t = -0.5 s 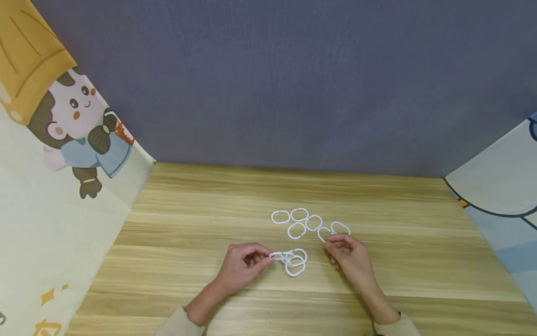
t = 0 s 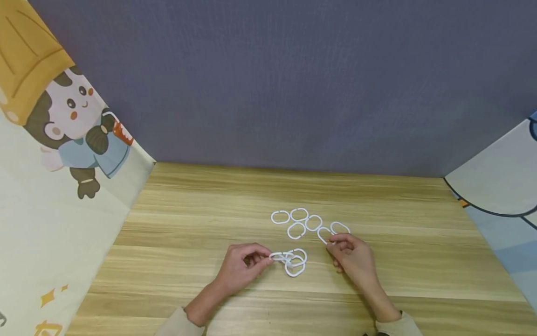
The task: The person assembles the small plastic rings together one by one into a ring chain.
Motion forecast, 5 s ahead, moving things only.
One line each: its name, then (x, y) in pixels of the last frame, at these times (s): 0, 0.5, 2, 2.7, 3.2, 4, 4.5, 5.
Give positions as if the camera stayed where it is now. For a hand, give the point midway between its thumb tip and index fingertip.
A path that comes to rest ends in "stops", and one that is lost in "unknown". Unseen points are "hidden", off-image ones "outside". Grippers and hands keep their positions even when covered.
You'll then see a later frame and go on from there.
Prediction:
white plastic ring: (326, 235) (325, 238) (322, 238) (318, 241) (307, 244) (292, 253) stops
right hand: (331, 245) (326, 251) (333, 244) (327, 251) (318, 254) (300, 261) stops

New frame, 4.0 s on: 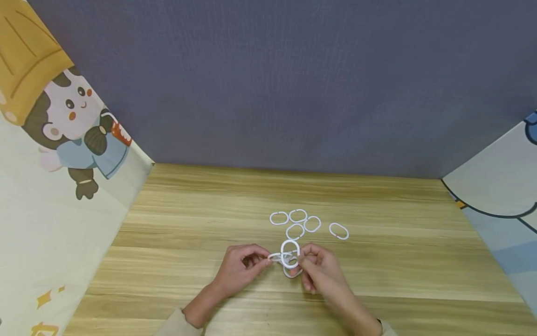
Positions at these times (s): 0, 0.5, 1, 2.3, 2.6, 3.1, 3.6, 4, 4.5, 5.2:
white plastic ring: (290, 254) (290, 256) (290, 256) (288, 251) (284, 254) (279, 255) (275, 249) (274, 247) (269, 249) (243, 244)
left hand: (274, 264) (274, 265) (274, 266) (276, 267) (274, 265) (272, 261) (268, 256) (266, 254) (262, 254) (238, 242)
right hand: (299, 262) (299, 265) (299, 267) (293, 264) (289, 267) (286, 269) (302, 258) (305, 256) (307, 258) (312, 259)

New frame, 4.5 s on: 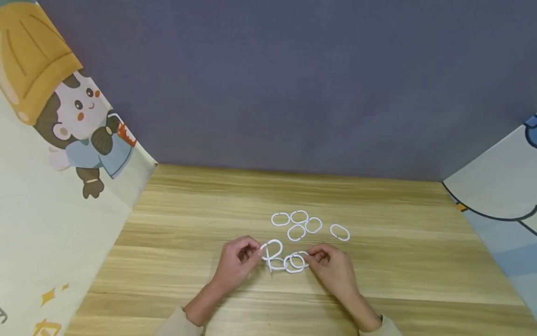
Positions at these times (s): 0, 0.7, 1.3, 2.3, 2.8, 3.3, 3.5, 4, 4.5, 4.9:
white plastic ring chain: (287, 262) (281, 257) (279, 250) (278, 251) (278, 251) (279, 252) (282, 253) (283, 253) stops
white plastic ring: (271, 249) (245, 244) (238, 235) (241, 242) stops
left hand: (263, 254) (240, 242) (231, 236) (232, 234) (252, 242) (276, 257) (282, 258) (295, 251) (296, 255) (293, 256)

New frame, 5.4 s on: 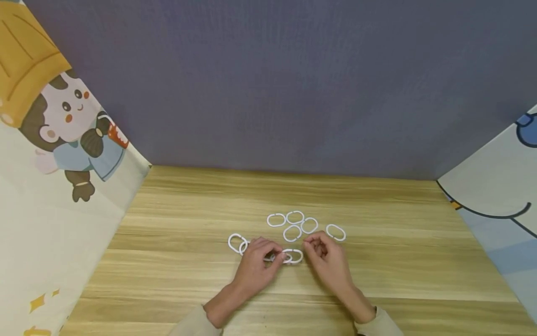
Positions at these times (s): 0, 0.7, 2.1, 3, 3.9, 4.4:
white plastic ring chain: (284, 256) (271, 254) (266, 255) stops
white plastic ring: (237, 243) (227, 245) (222, 246) stops
white plastic ring: (276, 220) (276, 220) (275, 220) (286, 207) (293, 222) (291, 232)
left hand: (287, 257) (273, 256) (266, 256) stops
right hand: (307, 246) (306, 228) (282, 224) (292, 212) (305, 225) (302, 238)

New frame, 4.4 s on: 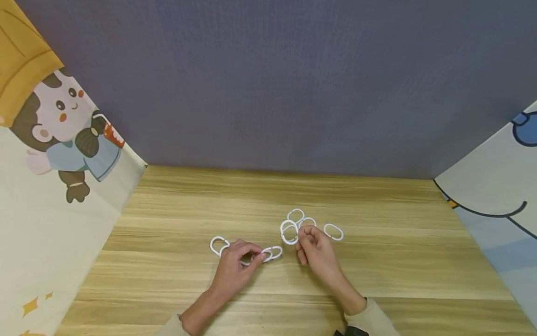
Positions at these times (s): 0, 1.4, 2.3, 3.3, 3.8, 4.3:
white plastic ring: (289, 232) (282, 250) (286, 257) (283, 260) (281, 266) (281, 266)
left hand: (267, 257) (267, 257) (267, 255) (272, 261) (274, 266) (273, 266)
right hand: (300, 238) (289, 257) (292, 258) (289, 263) (287, 268) (290, 258)

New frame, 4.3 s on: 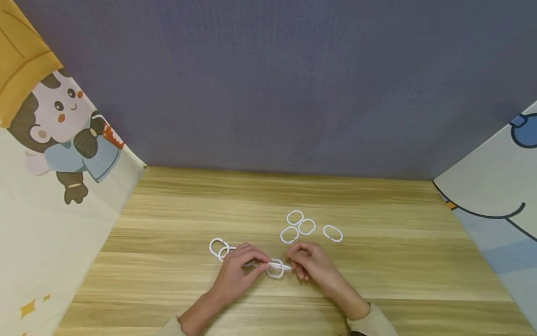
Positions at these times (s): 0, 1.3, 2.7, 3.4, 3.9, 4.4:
white plastic ring: (289, 234) (289, 235) (290, 241) (297, 242) (298, 249) (290, 259)
right hand: (289, 259) (290, 230) (297, 238) (305, 246) (306, 255) (299, 267)

